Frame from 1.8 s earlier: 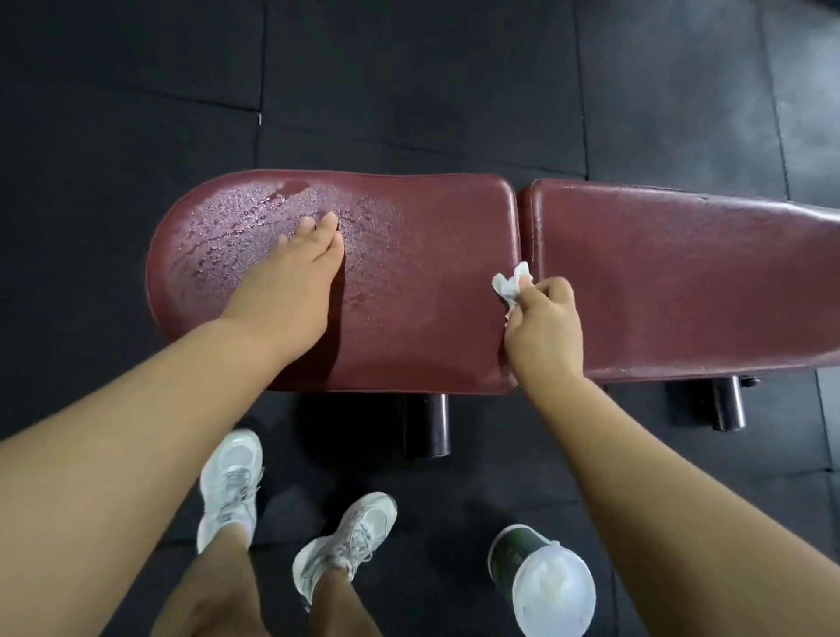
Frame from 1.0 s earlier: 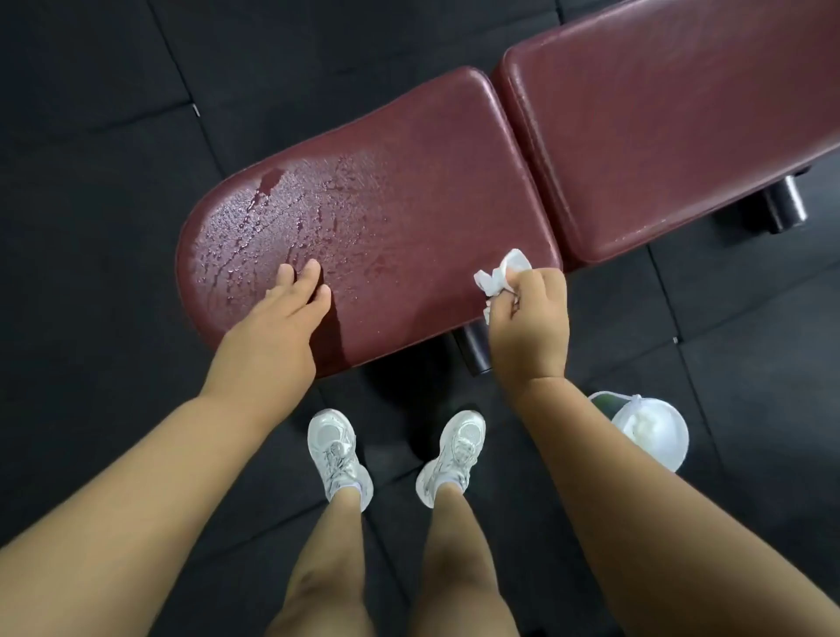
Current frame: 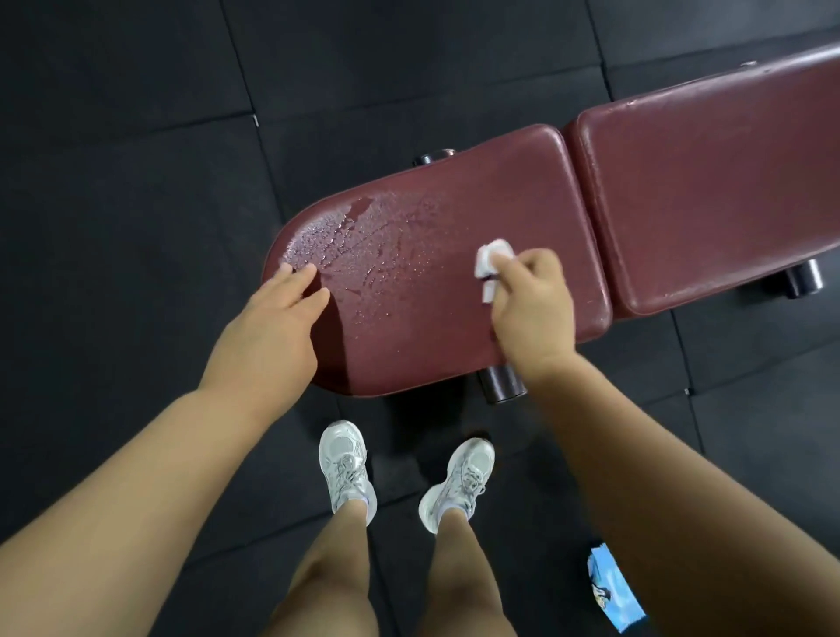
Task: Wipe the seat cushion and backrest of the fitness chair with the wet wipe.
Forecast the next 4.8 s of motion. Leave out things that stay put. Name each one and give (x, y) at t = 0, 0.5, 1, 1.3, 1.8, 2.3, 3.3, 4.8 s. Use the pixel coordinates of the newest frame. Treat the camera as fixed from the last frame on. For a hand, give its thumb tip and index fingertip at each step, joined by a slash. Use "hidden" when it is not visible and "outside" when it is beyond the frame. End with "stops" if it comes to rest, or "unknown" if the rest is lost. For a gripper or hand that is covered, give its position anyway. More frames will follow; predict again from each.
white wet wipe: (492, 261) (487, 197) (464, 153) (299, 273) (262, 300) (295, 351) (332, 278) (404, 168)
left hand: (282, 324)/(318, 280) (271, 337)/(317, 280) (261, 334)/(268, 271) (271, 339)/(266, 278) (231, 428)/(265, 373) (219, 451)/(245, 426) (250, 387)/(256, 387) (274, 261)/(297, 221)
right hand: (502, 275)/(488, 257) (497, 206)/(482, 192) (463, 161)/(449, 155) (326, 285)/(308, 275) (295, 315)/(273, 306) (335, 373)/(313, 368) (366, 299)/(340, 288) (385, 188)/(409, 183)

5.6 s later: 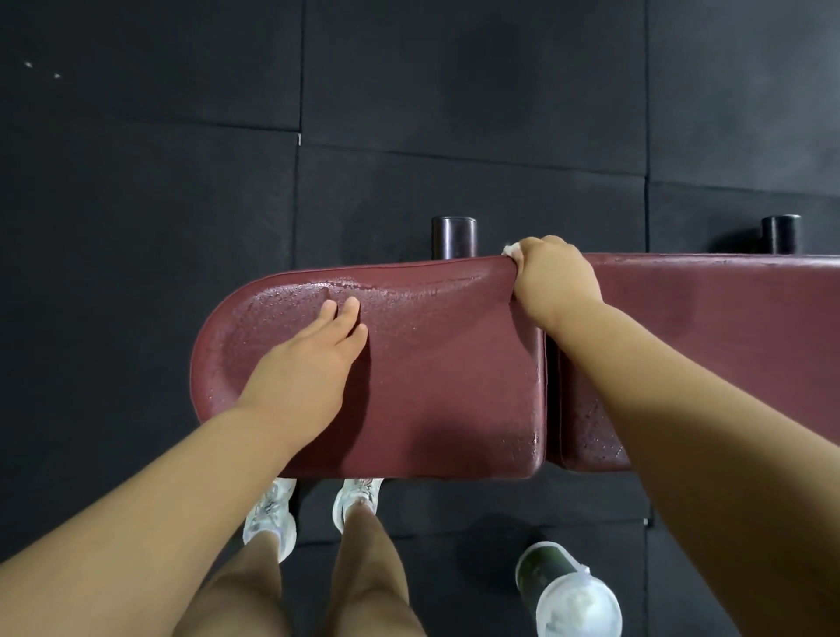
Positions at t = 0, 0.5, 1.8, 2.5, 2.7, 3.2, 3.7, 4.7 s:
white wet wipe: (512, 252) (492, 355) (193, 391) (308, 452) (365, 458) (494, 500) (534, 472) (408, 532)
left hand: (320, 355)/(370, 310) (288, 350)/(353, 320) (73, 604)/(127, 545) (156, 599)/(203, 554) (197, 589)/(239, 550) (292, 557)/(337, 513) (329, 504)/(371, 470) (266, 531)/(312, 488)
right hand: (528, 259)/(508, 249) (505, 363)/(496, 356) (223, 431)/(217, 408) (373, 474)/(361, 471) (426, 477)/(419, 478) (501, 514)/(488, 504) (546, 473)/(530, 465) (411, 507)/(418, 512)

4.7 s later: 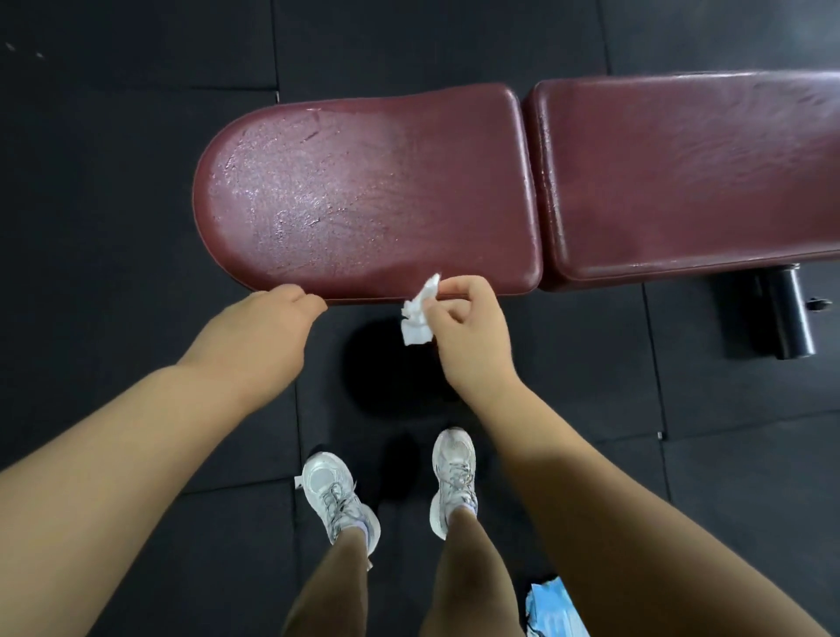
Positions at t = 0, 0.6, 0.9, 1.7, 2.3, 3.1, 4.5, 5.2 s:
white wet wipe: (419, 314) (620, 293) (560, 263) (654, 287) (639, 288) (752, 271) outside outside
left hand: (281, 323)/(322, 297) (494, 255)/(524, 248) (509, 237)/(533, 233) (592, 219)/(617, 222) (629, 226)/(644, 231) (709, 220)/(720, 212) outside outside
right hand: (419, 289)/(426, 292) (622, 294)/(625, 291) (565, 276)/(549, 275) (650, 285)/(663, 276) (637, 294)/(658, 286) (751, 269)/(764, 268) outside outside

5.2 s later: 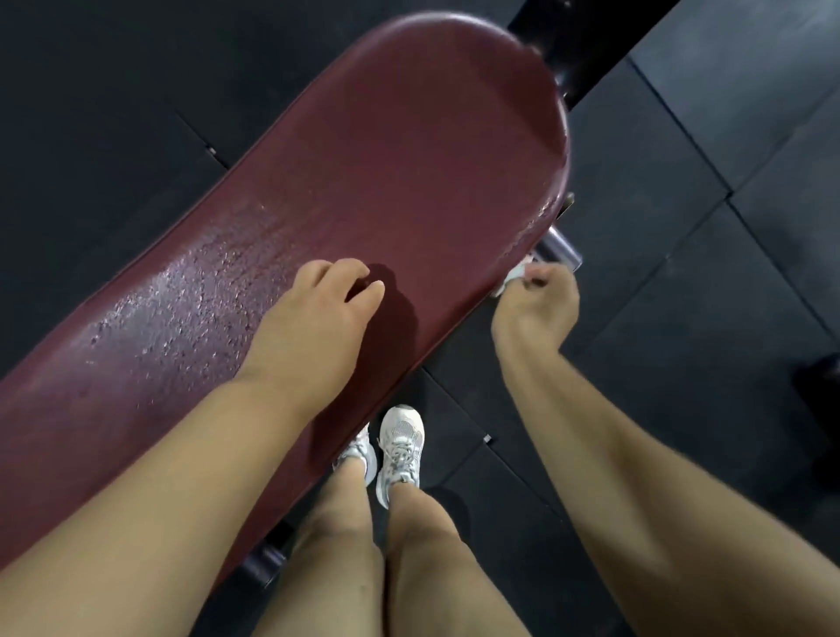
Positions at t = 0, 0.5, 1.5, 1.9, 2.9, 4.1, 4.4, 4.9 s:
white wet wipe: (516, 273) (577, 180) (416, 12) (318, 78) hidden outside outside outside
left hand: (339, 312)/(369, 292) (401, 223)/(440, 196) (351, 237)/(366, 183) (252, 304)/(262, 240) (52, 450)/(30, 359) outside outside outside
right hand: (526, 280)/(522, 269) (586, 175)/(577, 176) outside/(425, 26) (318, 62)/(326, 72) (158, 300)/(200, 237) outside outside outside

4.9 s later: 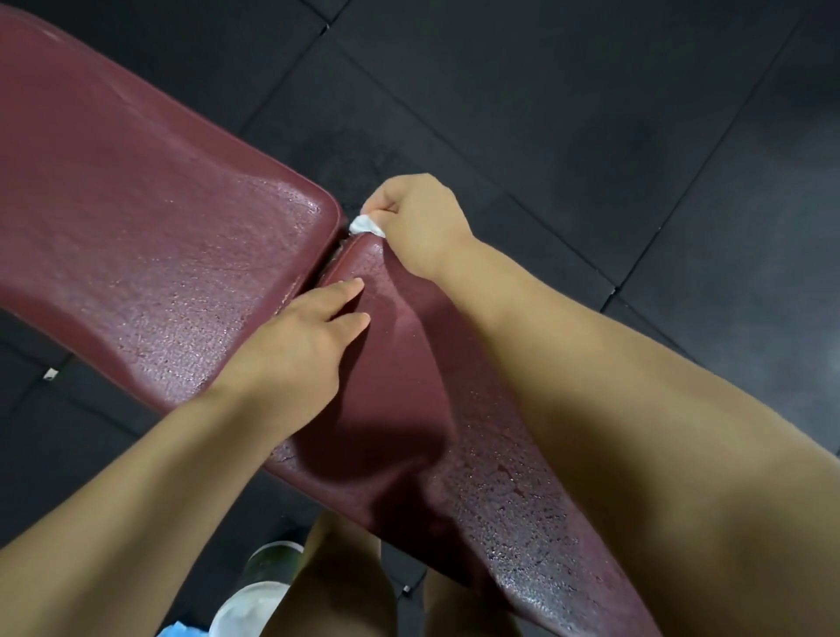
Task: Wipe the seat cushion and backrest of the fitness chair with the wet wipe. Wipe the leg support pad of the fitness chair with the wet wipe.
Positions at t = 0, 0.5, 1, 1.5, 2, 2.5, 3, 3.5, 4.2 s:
white wet wipe: (366, 227) (493, 302) (780, 628) outside outside outside outside outside outside
left hand: (321, 329)/(368, 293) (316, 370)/(375, 348) (582, 540)/(628, 497) outside outside outside outside outside outside
right hand: (362, 220)/(364, 230) (503, 299)/(505, 290) (749, 581)/(790, 604) outside outside outside outside outside outside

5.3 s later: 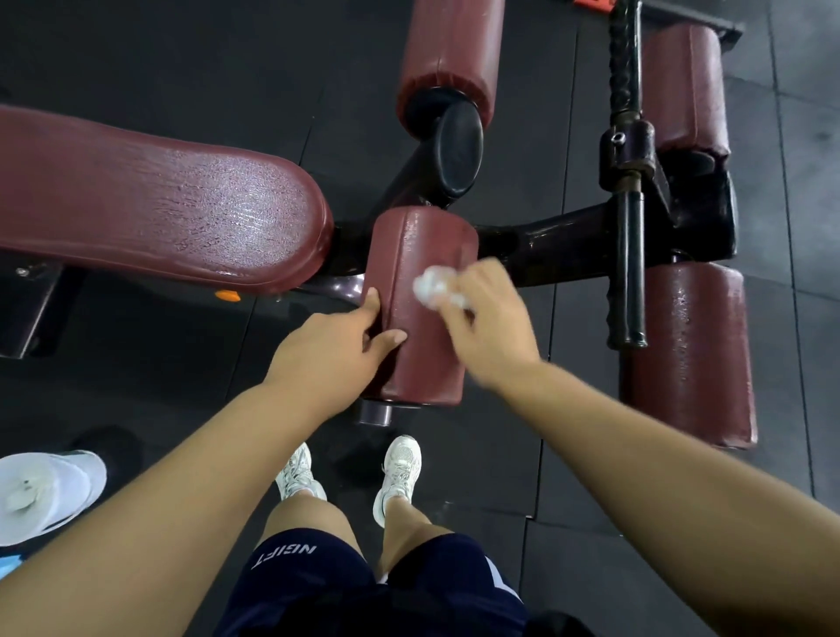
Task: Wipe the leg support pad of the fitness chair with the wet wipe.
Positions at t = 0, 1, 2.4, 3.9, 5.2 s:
white wet wipe: (437, 288) (446, 237) (448, 206) (421, 303) (449, 247)
left hand: (399, 323)/(380, 280) (375, 312)/(374, 306) (389, 315)/(383, 290) (378, 311)/(372, 279) (340, 368)/(347, 365)
right hand: (447, 295)/(445, 298) (466, 238)/(455, 239) (460, 204)/(442, 187) (439, 308)/(421, 294) (462, 239)/(451, 215)

